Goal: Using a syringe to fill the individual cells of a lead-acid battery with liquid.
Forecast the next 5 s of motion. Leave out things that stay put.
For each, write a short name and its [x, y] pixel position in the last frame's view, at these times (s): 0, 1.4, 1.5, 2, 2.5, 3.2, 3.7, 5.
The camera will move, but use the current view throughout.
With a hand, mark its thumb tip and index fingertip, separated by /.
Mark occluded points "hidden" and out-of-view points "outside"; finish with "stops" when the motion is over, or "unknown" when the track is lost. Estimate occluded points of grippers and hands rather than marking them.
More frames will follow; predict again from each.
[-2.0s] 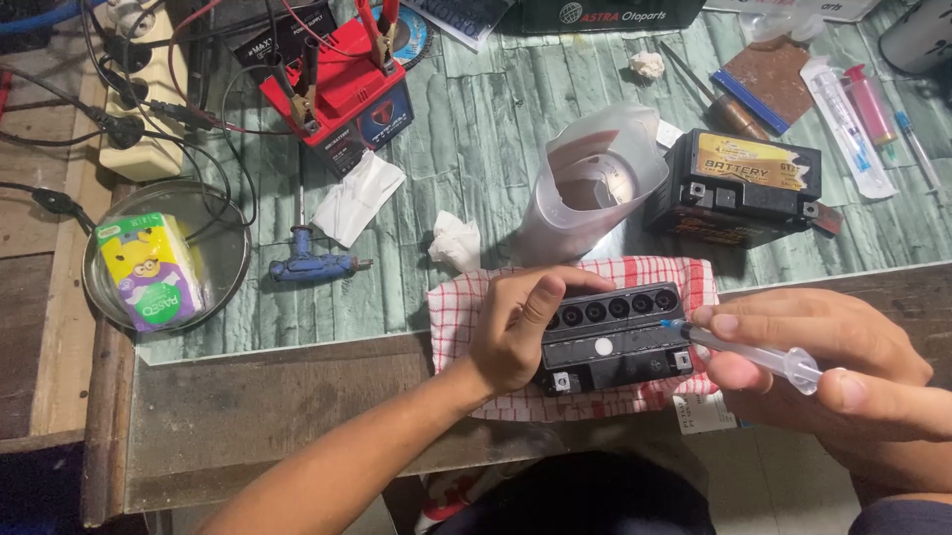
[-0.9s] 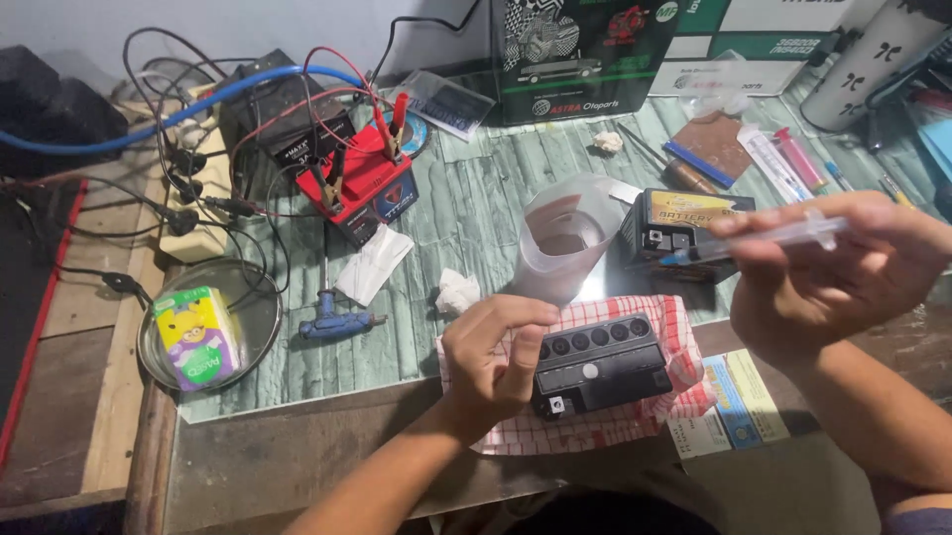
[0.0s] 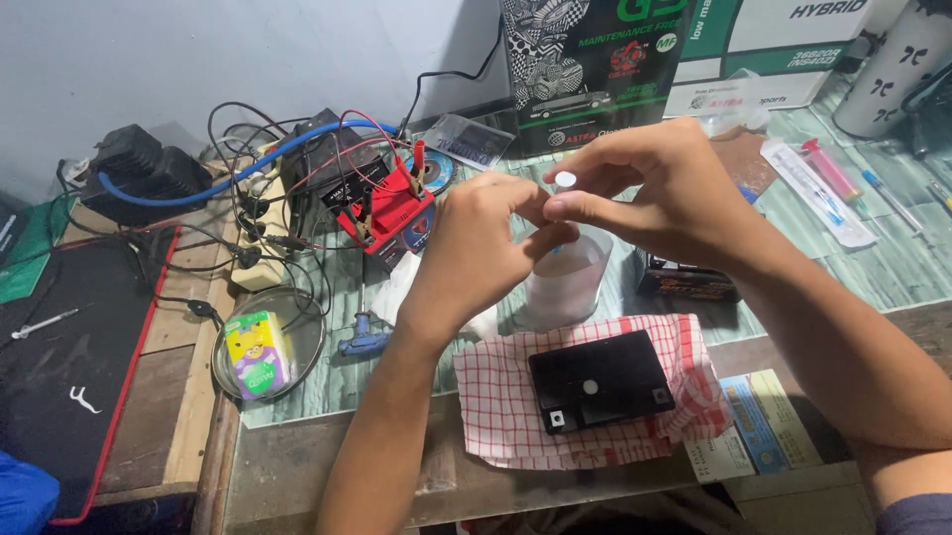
clear syringe with blue needle hub: [561, 205] [564, 211] [565, 211] [572, 211] stops
left hand: [575, 229]/[541, 234] [578, 231]/[550, 235] [575, 233]/[554, 234] [580, 238]/[561, 237] [584, 241]/[565, 237] [586, 247]/[570, 240] [586, 250]/[570, 246] [576, 245]/[568, 243]
right hand: [547, 213]/[550, 182] [548, 184]/[569, 171] [550, 182]/[572, 168] [558, 172]/[580, 158] [567, 161]/[588, 151] [576, 143]/[603, 140] [572, 150]/[598, 141] [569, 148]/[599, 144]

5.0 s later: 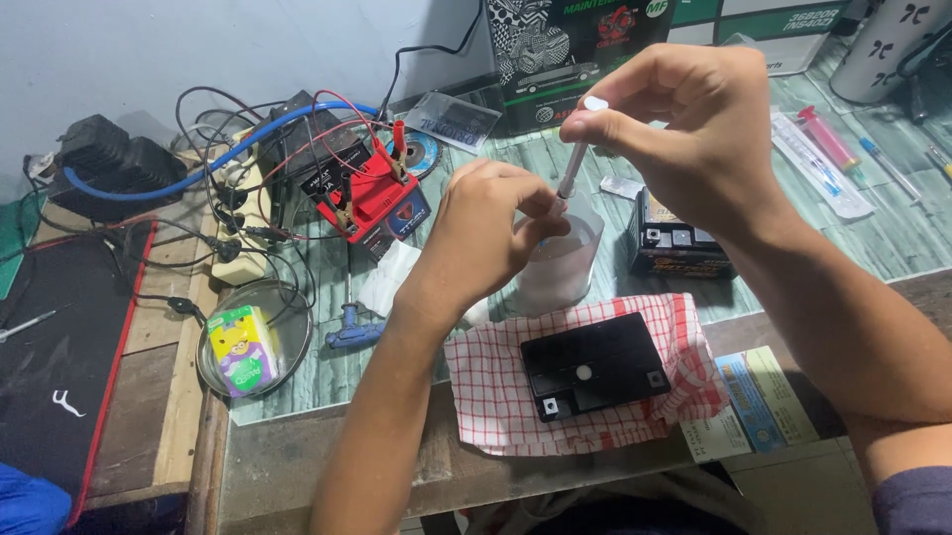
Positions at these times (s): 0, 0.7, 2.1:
clear syringe with blue needle hub: [564, 195] [563, 196] [553, 153]
left hand: [565, 226]/[556, 224] [565, 228]/[560, 223] [557, 191]/[532, 183]
right hand: [553, 122]/[585, 117] [552, 124]/[586, 119] [528, 195]/[573, 54]

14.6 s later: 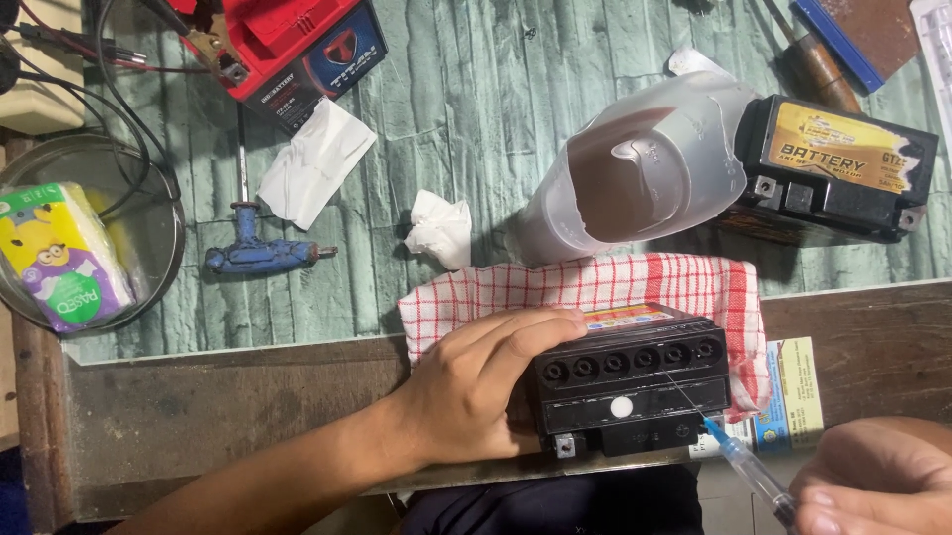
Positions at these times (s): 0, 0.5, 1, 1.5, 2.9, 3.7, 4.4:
clear syringe with blue needle hub: [759, 479] [758, 465] [774, 450] [773, 456] [770, 465] outside hidden
black six-cell battery with white dot: [629, 380] [626, 376] [624, 370] [623, 370] [614, 359] [623, 392] [626, 395]
left hand: [594, 446]/[575, 327] [576, 413]/[568, 320] [579, 432]/[558, 314] [576, 435]/[559, 317] [567, 425]/[568, 328] outside/[558, 350] unknown
right hand: [787, 513]/[820, 505] [801, 518]/[790, 509] [813, 514]/[867, 482] [814, 526]/[850, 482] [777, 495]/outside outside unknown

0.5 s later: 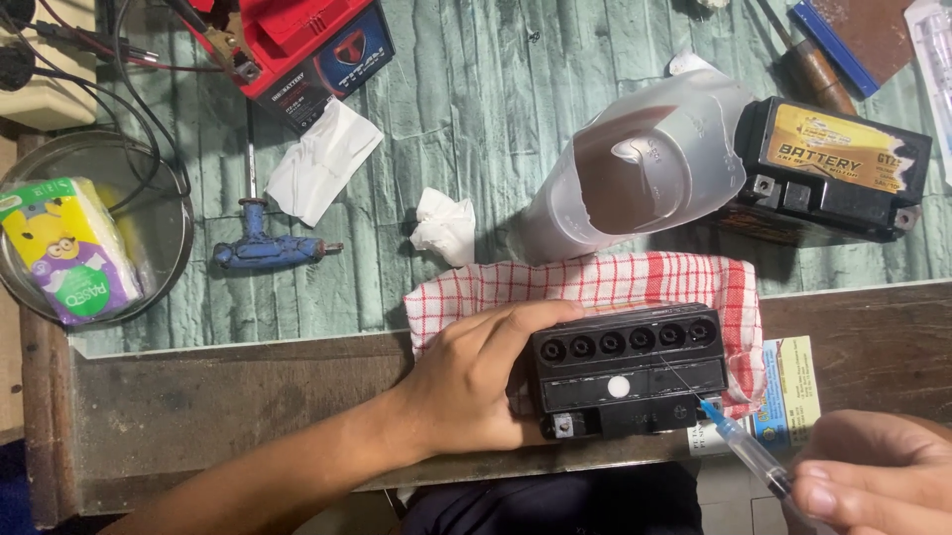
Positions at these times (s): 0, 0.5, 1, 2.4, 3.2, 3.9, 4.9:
clear syringe with blue needle hub: [759, 462] [774, 444] [773, 449] [771, 454] outside hidden [726, 172]
black six-cell battery with white dot: [628, 372] [627, 365] [625, 365] [615, 354] [624, 382] stops
left hand: [579, 406]/[571, 313] [582, 425]/[562, 307] [580, 427]/[563, 310] [570, 419]/[571, 322] [565, 528]/[563, 339] unknown
right hand: [801, 515]/[790, 505] [813, 508]/[866, 474] [815, 518]/[849, 474] [777, 485]/[859, 524] outside unknown

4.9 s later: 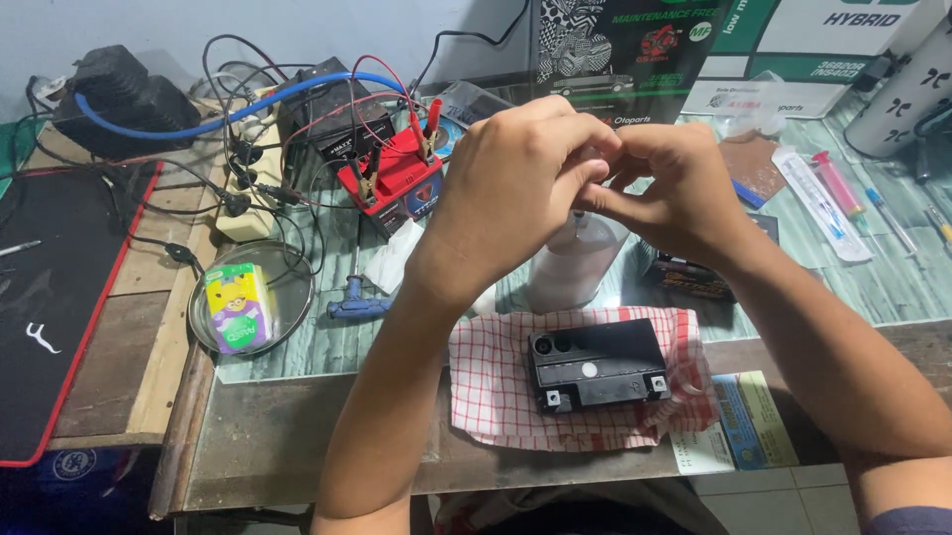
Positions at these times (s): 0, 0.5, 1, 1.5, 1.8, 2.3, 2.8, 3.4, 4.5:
clear syringe with blue needle hub: [585, 201] [591, 173] [591, 167] [588, 165] [587, 164] [581, 167] stops
left hand: [599, 164]/[609, 155] [604, 151]/[576, 112] [595, 140]/[564, 105] [589, 133]/[559, 104] [591, 119]/[559, 106] [585, 97]/[557, 94] [585, 96]/[555, 100] [589, 99]/[561, 92] [588, 98]/[563, 97]
right hand: [571, 191]/[594, 185] [580, 171]/[617, 173] [576, 180]/[621, 181] [571, 191]/[608, 185] [568, 196]/[607, 187] [566, 203]/[602, 189] stops

